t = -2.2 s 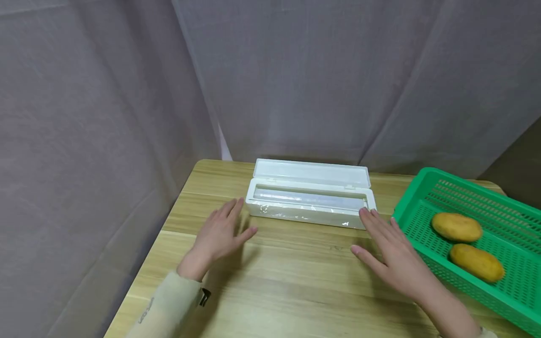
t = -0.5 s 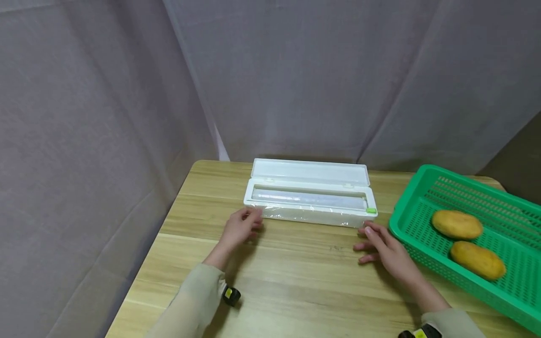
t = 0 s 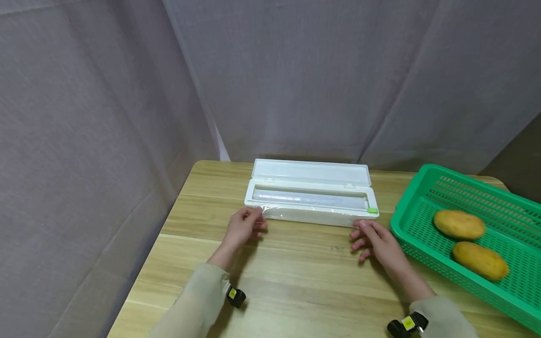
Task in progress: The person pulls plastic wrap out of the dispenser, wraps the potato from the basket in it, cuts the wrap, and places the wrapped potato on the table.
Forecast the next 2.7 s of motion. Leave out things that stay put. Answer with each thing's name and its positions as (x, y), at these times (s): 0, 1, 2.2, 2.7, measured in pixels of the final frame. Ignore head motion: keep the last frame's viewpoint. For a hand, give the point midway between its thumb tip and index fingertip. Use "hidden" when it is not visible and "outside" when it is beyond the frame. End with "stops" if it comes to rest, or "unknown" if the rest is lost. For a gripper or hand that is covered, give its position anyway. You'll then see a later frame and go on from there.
clear plastic wrap: (309, 215) (308, 202) (310, 188) (310, 182)
left hand: (272, 211) (268, 196) (267, 171) (265, 161)
right hand: (365, 222) (362, 207) (374, 179) (378, 169)

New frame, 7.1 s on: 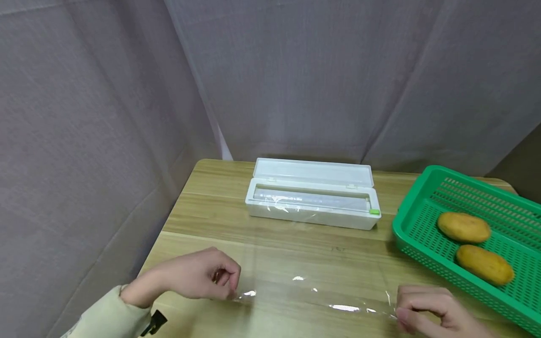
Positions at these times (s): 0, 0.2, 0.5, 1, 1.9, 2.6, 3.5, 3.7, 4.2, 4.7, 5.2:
clear plastic wrap: (314, 261) (314, 267) (310, 272) (310, 270) (309, 272) (308, 268) stops
left hand: (236, 293) (242, 308) (244, 316) (245, 323) (250, 288) (263, 281) stops
right hand: (411, 318) (403, 329) outside outside (375, 296) (366, 276) (371, 271) (373, 265) (424, 220) (448, 208) (460, 216)

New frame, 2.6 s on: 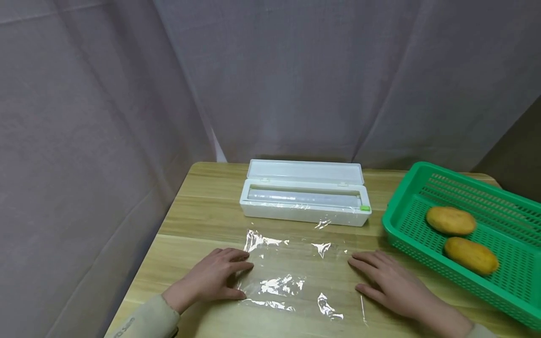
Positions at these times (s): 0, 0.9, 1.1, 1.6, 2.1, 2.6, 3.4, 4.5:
yellow oval potato: (451, 221) (451, 221) (451, 221) (451, 221) (451, 221) (451, 221) (450, 220) (439, 195)
right hand: (359, 271) (362, 265) (363, 258) (411, 214) (434, 202) (447, 210) (450, 216) (440, 195)

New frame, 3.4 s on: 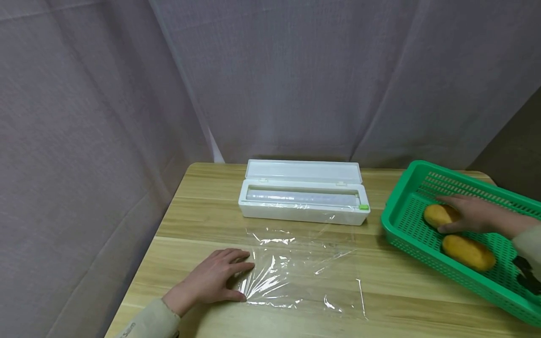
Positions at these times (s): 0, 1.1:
yellow oval potato: (447, 218) (437, 193)
right hand: (447, 214) (437, 194)

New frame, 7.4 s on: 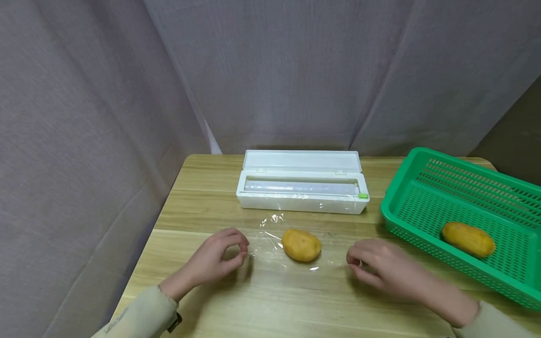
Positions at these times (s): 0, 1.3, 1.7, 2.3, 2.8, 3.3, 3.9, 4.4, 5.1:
clear plastic wrap: (300, 243) (300, 237) (304, 238) (305, 237) (303, 235) (303, 232) (302, 229) stops
yellow oval potato: (302, 245) (302, 245) (302, 245) (302, 244) (303, 243) (303, 238) (302, 233) stops
left hand: (255, 254) (260, 231) (299, 241) (308, 241) (308, 243) (308, 240) (307, 232) (306, 234) (305, 228)
right hand: (358, 266) (352, 240) (352, 240) (355, 234) (327, 243) (324, 237) (320, 234) (320, 232) (320, 226)

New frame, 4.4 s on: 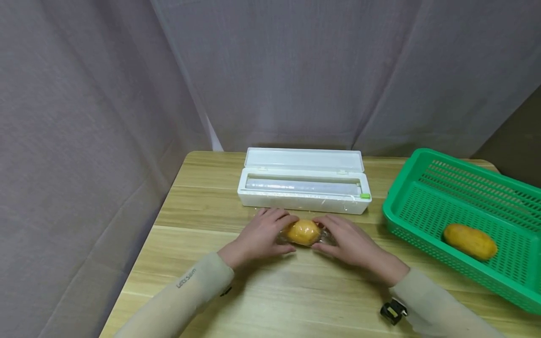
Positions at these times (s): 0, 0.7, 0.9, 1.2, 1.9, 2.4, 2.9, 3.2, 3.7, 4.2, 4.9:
clear plastic wrap: (303, 227) (303, 224) (303, 224) (304, 221) (305, 219) (303, 218) (301, 216) (305, 216) (305, 215) (303, 213) (302, 210)
yellow oval potato: (303, 232) (302, 229) (302, 228) (302, 225) (304, 221) (303, 220) (301, 218) (303, 218) (303, 218) (303, 215) (302, 212)
left hand: (307, 233) (306, 228) (306, 226) (306, 224) (307, 220) (306, 218) (302, 215) (305, 221) (306, 218) (306, 216) (307, 212)
right hand: (321, 232) (321, 226) (322, 226) (323, 226) (330, 221) (317, 220) (316, 217) (315, 216) stops

